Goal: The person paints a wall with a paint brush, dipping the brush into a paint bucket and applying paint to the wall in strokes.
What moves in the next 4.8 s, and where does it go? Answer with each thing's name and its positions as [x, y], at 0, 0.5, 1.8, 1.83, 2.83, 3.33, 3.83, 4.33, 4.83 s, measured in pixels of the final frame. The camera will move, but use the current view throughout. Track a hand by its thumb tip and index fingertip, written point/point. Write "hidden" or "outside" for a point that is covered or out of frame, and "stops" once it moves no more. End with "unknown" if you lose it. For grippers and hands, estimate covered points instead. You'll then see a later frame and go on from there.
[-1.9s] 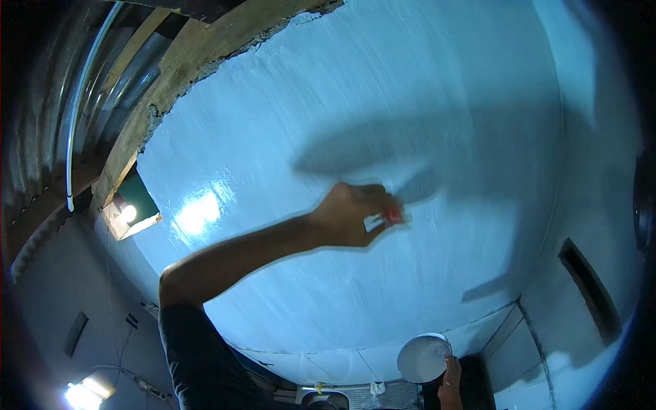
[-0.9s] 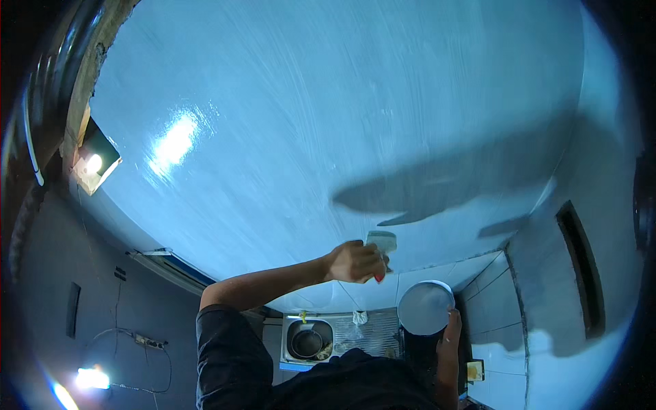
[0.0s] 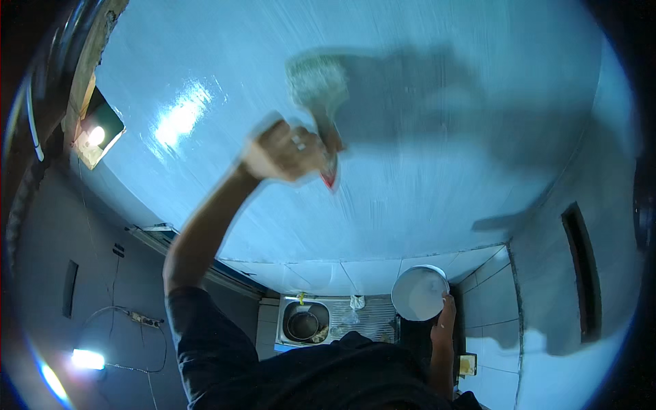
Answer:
paint brush with red-tipped handle: [323, 111] [386, 223] [395, 2] outside [416, 253] [425, 244] [433, 247] [448, 249] [520, 137]
small white paint bucket: [419, 293] [424, 292] [420, 293] [419, 292] [420, 286] [424, 278] [422, 281] [434, 274] [442, 261]
left hand: [331, 140]/[321, 143] [386, 237]/[384, 229] [409, 42]/[412, 30] [388, 2]/outside [416, 242]/[414, 242] [431, 230]/[423, 234] [438, 245]/[435, 240] [445, 252]/[450, 245] [522, 146]/[523, 129]
right hand: [443, 303]/[443, 293] [440, 306]/[446, 292] [440, 303]/[441, 297] [436, 306]/[440, 297] [445, 295]/[443, 287] [455, 291]/[450, 284] [434, 309]/[452, 281] [449, 295]/[461, 279] [467, 271]/[459, 271]

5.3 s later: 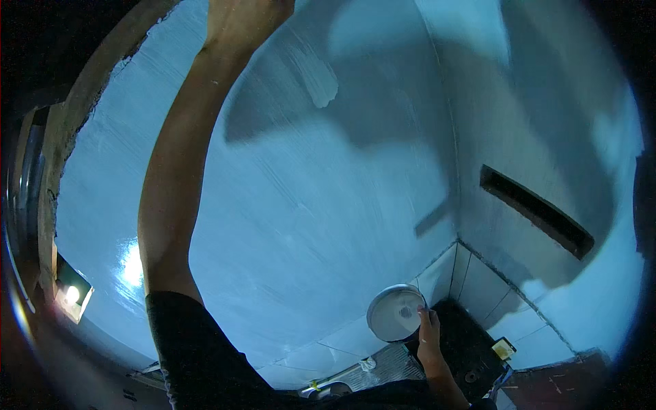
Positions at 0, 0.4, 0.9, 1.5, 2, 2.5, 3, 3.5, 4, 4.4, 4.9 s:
paint brush with red-tipped handle: [383, 195] [392, 207] [371, 162] [333, 94] [386, 195] [396, 200] [405, 204] [375, 168] [328, 118] [261, 40] [315, 95]
small white paint bucket: [397, 313] [412, 315] [406, 317] [410, 323] [412, 326] [411, 328] [410, 328] [411, 326] [410, 326] [409, 329] [405, 334]
left hand: outside [407, 221]/[400, 215] [291, 16]/[281, 12] [334, 102]/[328, 95] [382, 192]/[377, 189] outside [416, 214]/[412, 208] outside [328, 121]/[317, 115] [261, 48]/[259, 41] [321, 100]/[310, 99]
right hand: [421, 308]/[420, 308] [435, 313]/[432, 314] [431, 315]/[429, 318] [434, 321]/[433, 322] [435, 323]/[436, 321] [435, 327]/[437, 326] [431, 327]/[433, 325] [438, 323]/[433, 325] [434, 323]/[431, 325] [432, 327]/[431, 325] [429, 331]/[429, 331]

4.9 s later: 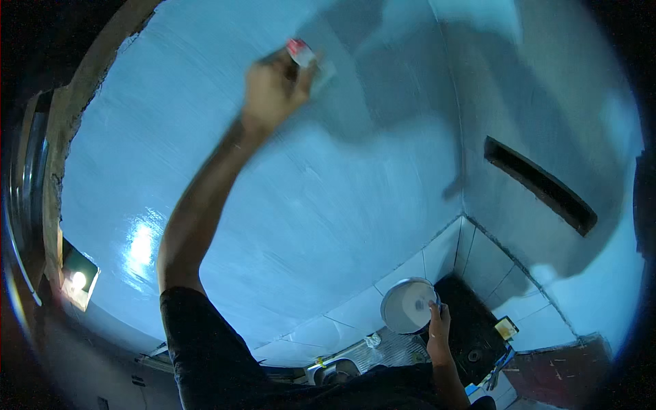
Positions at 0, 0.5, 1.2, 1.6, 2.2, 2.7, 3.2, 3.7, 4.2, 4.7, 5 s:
paint brush with red-tipped handle: [310, 61] [350, 63] [349, 28] [402, 185] [254, 54] [392, 213] [373, 204] [350, 193] [283, 60] [365, 176] [275, 49]
small white paint bucket: [409, 305] [415, 308] [421, 309] [424, 310] [418, 308] [418, 311] [412, 311] [411, 308] [412, 308] stops
left hand: [315, 66]/[305, 66] [362, 85]/[362, 79] [351, 35]/[348, 27] [412, 201]/[415, 197] [279, 65]/[275, 55] [398, 228]/[398, 221] [269, 49]/[261, 42] [373, 210]/[366, 208] [284, 72]/[283, 61] [367, 176]/[360, 169] [270, 54]/[267, 41]
right hand: [433, 303]/[433, 303] [439, 307]/[436, 309] [447, 308]/[444, 314] [448, 309]/[445, 310] [445, 308]/[443, 310] [442, 308]/[440, 311] [439, 308]/[437, 311] [436, 303]/[435, 306] [438, 305]/[433, 308] stops

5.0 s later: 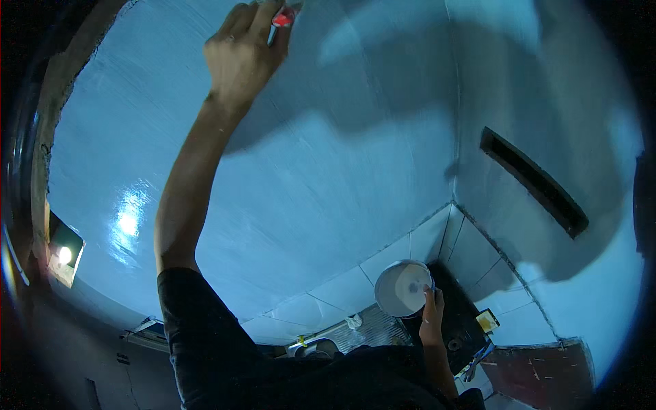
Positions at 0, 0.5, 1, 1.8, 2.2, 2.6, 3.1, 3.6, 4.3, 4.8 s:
paint brush with red-tipped handle: [287, 14] [369, 205] [322, 99] [354, 200] outside [290, 9] outside [355, 19] [343, 143] [336, 211]
left hand: [280, 18]/[280, 5] [371, 223]/[374, 218] [325, 104]/[321, 93] [350, 210]/[350, 201] outside [313, 35]/[307, 27] outside [354, 18]/[360, 17] outside [338, 227]/[341, 219]
right hand: [429, 288]/[425, 291] [432, 289]/[430, 291] [435, 286]/[431, 288] [426, 282]/[422, 285] [423, 279]/[420, 281] [421, 279]/[418, 282] [423, 281]/[420, 285] [425, 281]/[423, 284] [417, 281]/[418, 278] [420, 278]/[421, 279]

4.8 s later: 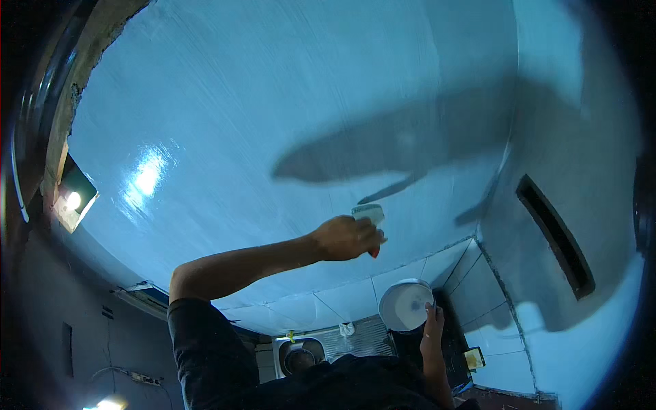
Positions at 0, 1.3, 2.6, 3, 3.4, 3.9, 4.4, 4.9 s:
paint brush with red-tipped handle: [370, 222] [314, 301] [251, 208] [306, 279] [294, 252] [205, 216] [285, 325] [248, 315]
small white paint bucket: [406, 305] [363, 315] [348, 308] [361, 309] [361, 309] [349, 307] [334, 321] [302, 328]
left hand: [368, 239]/[373, 232] [316, 305]/[312, 300] [269, 238]/[261, 227] [314, 295]/[311, 291] [301, 263]/[297, 254] [212, 218]/[205, 204] [280, 322]/[279, 321] [247, 313]/[245, 311]
right hand: [428, 304]/[428, 305] [383, 313]/[384, 308] [365, 309]/[369, 305] [377, 314]/[380, 307] [381, 306]/[380, 305] [369, 307]/[367, 303] [349, 325]/[348, 312] [319, 314]/[318, 313]

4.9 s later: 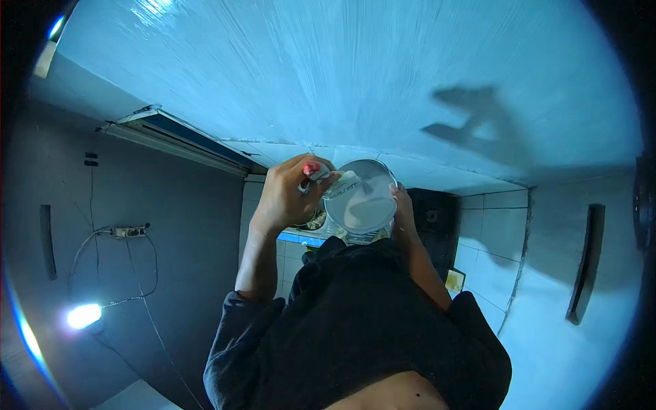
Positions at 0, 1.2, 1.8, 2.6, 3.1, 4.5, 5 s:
paint brush with red-tipped handle: [331, 179] [327, 163] [234, 170] [234, 56] [258, 108] [200, 5] [270, 110]
small white paint bucket: [361, 197] [346, 189] [344, 179] [380, 179] [394, 176] [386, 177] [387, 177]
left hand: [331, 176]/[328, 172] [328, 165]/[325, 156] [202, 171]/[219, 172] [216, 93]/[232, 70] [243, 119]/[252, 109] [183, 34]/[213, 13] [255, 114]/[266, 111]
right hand: [391, 188]/[384, 183] [376, 176]/[368, 177] [374, 170]/[369, 172] [407, 176]/[400, 174] [417, 168]/[410, 167] [408, 180]/[407, 172] [412, 172]/[407, 171]

